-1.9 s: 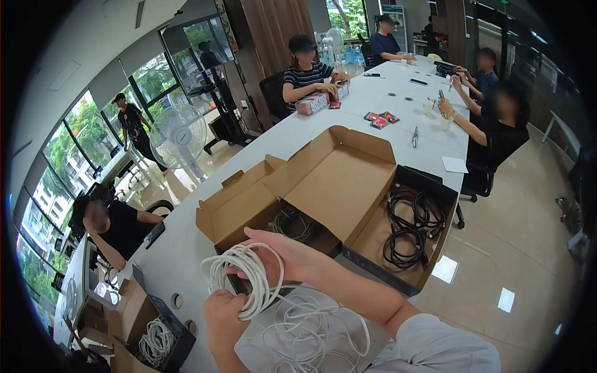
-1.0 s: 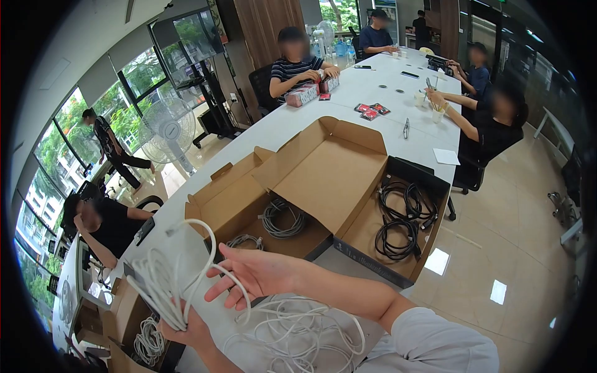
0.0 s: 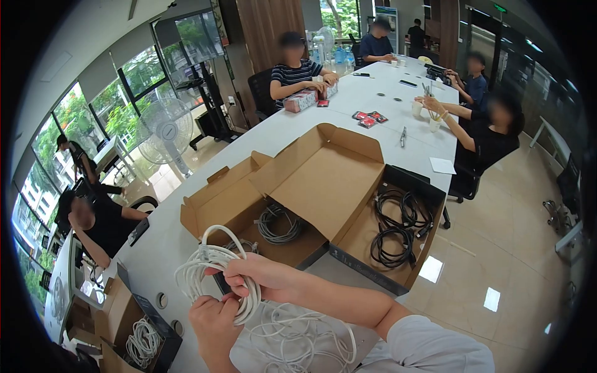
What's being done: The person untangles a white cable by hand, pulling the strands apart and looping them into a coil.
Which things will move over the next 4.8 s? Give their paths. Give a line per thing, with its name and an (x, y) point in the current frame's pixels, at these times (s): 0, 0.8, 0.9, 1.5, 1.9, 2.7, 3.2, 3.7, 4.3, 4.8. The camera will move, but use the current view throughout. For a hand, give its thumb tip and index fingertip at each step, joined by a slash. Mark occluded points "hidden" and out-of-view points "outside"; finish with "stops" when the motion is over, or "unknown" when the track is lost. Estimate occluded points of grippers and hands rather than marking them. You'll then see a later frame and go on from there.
thick white network cable: (219, 278) (247, 239) (256, 229) (267, 217) (323, 171) (329, 168) (254, 244) (250, 252) (249, 259) (227, 271)
left hand: (237, 304)/(230, 311) (243, 293)/(185, 280) (253, 297)/(194, 264) (237, 302)/(238, 302) (165, 321)/(189, 314) (186, 353)/(209, 340) (260, 275)/(241, 256) (184, 268)/(198, 243) (233, 279)/(185, 237) (222, 268)/(167, 243)
right hand: (226, 271)/(209, 275) (264, 235)/(250, 228) (283, 220)/(267, 214) (308, 206)/(294, 198) (357, 163)/(350, 156) (359, 162)/(352, 155) (287, 224)/(276, 224) (276, 234)/(267, 236) (263, 241)/(255, 245) (236, 255)/(234, 258)

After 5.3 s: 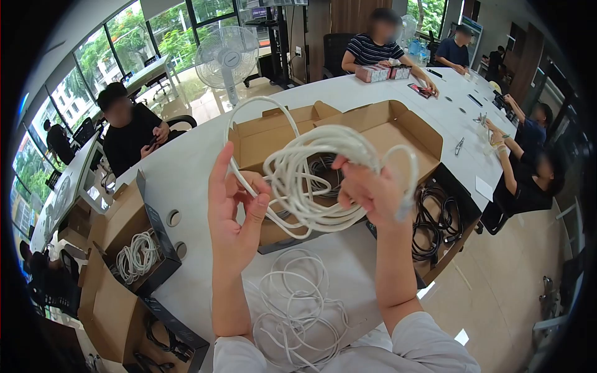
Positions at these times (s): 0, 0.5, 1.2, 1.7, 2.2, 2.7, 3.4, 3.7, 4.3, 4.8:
thick white network cable: (319, 181) (323, 192) (327, 218) (323, 219) (309, 210) (306, 207) (323, 208) (312, 208) (304, 226) (312, 224)
left hand: (268, 193)/(228, 147) (261, 195)/(221, 154) (307, 257)/(307, 179) (306, 240)/(308, 222) (287, 219)/(278, 209) (282, 213)/(279, 197) (309, 220)/(288, 194) (278, 211)/(256, 188) (291, 233)/(281, 196) (299, 240)/(288, 208)
right hand: (348, 166)/(338, 166) (337, 181)/(329, 184) (337, 234)/(327, 233) (340, 231)/(321, 219) (340, 232)/(328, 171) (337, 187)/(331, 148) (355, 198)/(352, 163) (339, 216)/(339, 163) (321, 217)/(318, 190) (326, 209)/(329, 186)

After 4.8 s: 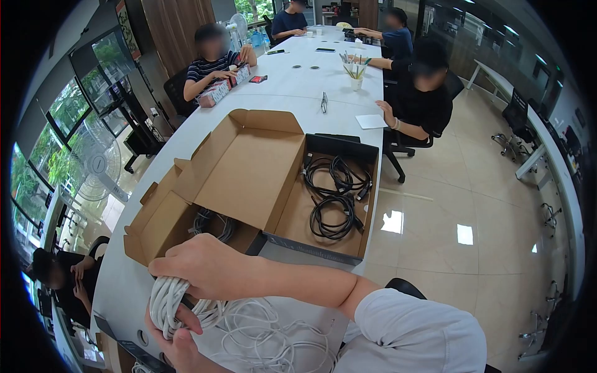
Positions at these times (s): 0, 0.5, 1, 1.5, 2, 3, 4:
thick white network cable: (180, 306) (162, 298) (159, 297) (155, 295) (149, 298) (150, 302) (159, 297)
left hand: (175, 326)/(162, 301) (123, 328)/(149, 341) (131, 333)/(148, 339) (140, 326)/(147, 340) (148, 326)/(160, 346) (144, 337)/(155, 339) (151, 293)/(153, 292)
right hand: (184, 285)/(164, 272) (185, 301)/(149, 259) (176, 291)/(161, 265) (171, 295)/(147, 252) (176, 291)/(153, 228) (155, 304)/(159, 300) (174, 304)/(166, 286)

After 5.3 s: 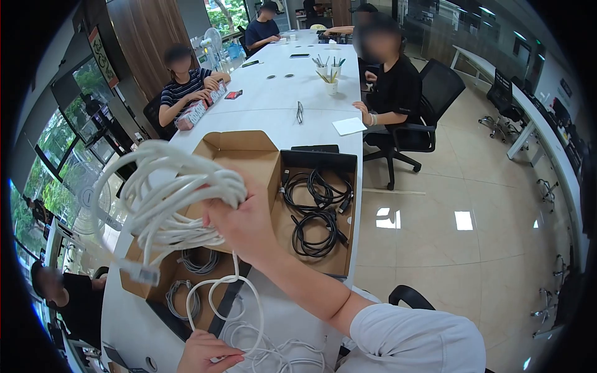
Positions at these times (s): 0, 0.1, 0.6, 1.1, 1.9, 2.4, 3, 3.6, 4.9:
thick white network cable: (177, 199) (187, 182) (190, 179) (198, 173) (199, 169) (204, 169) (202, 175) (159, 218) (165, 218)
left hand: (235, 360)/(237, 354) (236, 358)/(234, 350) outside outside (112, 359)/(115, 360) (116, 364)/(113, 355) (118, 354)/(105, 345) (124, 349)/(121, 349) (122, 326)/(128, 318)
right hand: (196, 193)/(196, 186) (209, 175)/(209, 173) (208, 165)/(208, 166) (234, 147)/(234, 153) (214, 160)/(216, 158) (221, 159)/(221, 161) (217, 171)/(219, 161) (230, 163)/(219, 166) (174, 201)/(179, 209)

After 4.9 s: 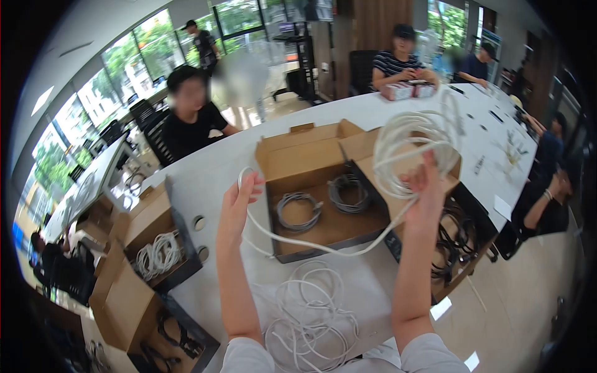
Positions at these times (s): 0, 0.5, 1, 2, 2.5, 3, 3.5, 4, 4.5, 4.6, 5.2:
thick white network cable: (415, 154) (396, 158) (301, 198) (300, 199) (295, 201) (333, 257) (314, 242) (290, 215) (302, 213) (303, 214) (298, 217)
left hand: (252, 181)/(259, 180) (375, 259)/(363, 215) (267, 207)/(276, 167) (286, 203)/(286, 197) (283, 200)/(283, 198) (306, 257)/(318, 237) (311, 246)/(313, 231) (272, 216)/(272, 201) (287, 213)/(287, 205) (288, 217)/(288, 208) (283, 216)/(283, 209)
right hand: (430, 151)/(426, 158) (409, 157)/(407, 161) (323, 186)/(318, 194) (322, 183)/(318, 189) (308, 198)/(310, 203) (330, 207)/(344, 150) (345, 200)/(337, 190) (327, 235)/(333, 177) (320, 217)/(324, 175) (321, 223)/(318, 191) (317, 223)/(314, 208)

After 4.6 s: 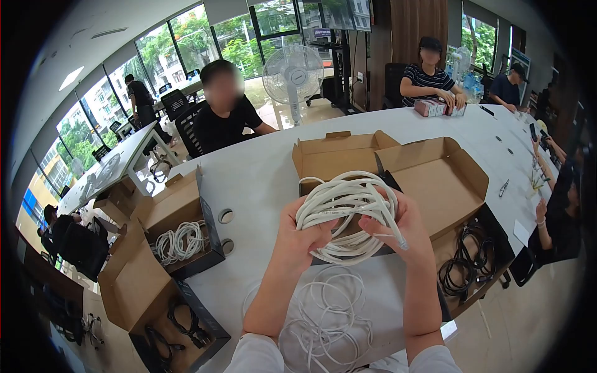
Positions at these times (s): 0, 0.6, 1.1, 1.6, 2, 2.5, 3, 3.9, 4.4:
thick white network cable: (348, 216) (344, 218) (366, 203) (419, 188) (354, 210) (357, 209) (355, 212) (337, 210) (350, 227)
left hand: (335, 218)/(335, 208) (330, 215)/(331, 209) (342, 203)/(326, 176) (326, 190)/(345, 182) (335, 219)/(333, 180) (343, 204)/(341, 186) (325, 203)/(336, 196) (300, 195)/(313, 188) (334, 208)/(337, 200)
right hand: (363, 226)/(363, 196) (360, 226)/(358, 211) (390, 194)/(389, 191) (447, 183)/(438, 184) (370, 211)/(365, 201) (371, 205)/(366, 194) (366, 213)/(366, 189) (399, 221)/(364, 177) (393, 245)/(364, 185)

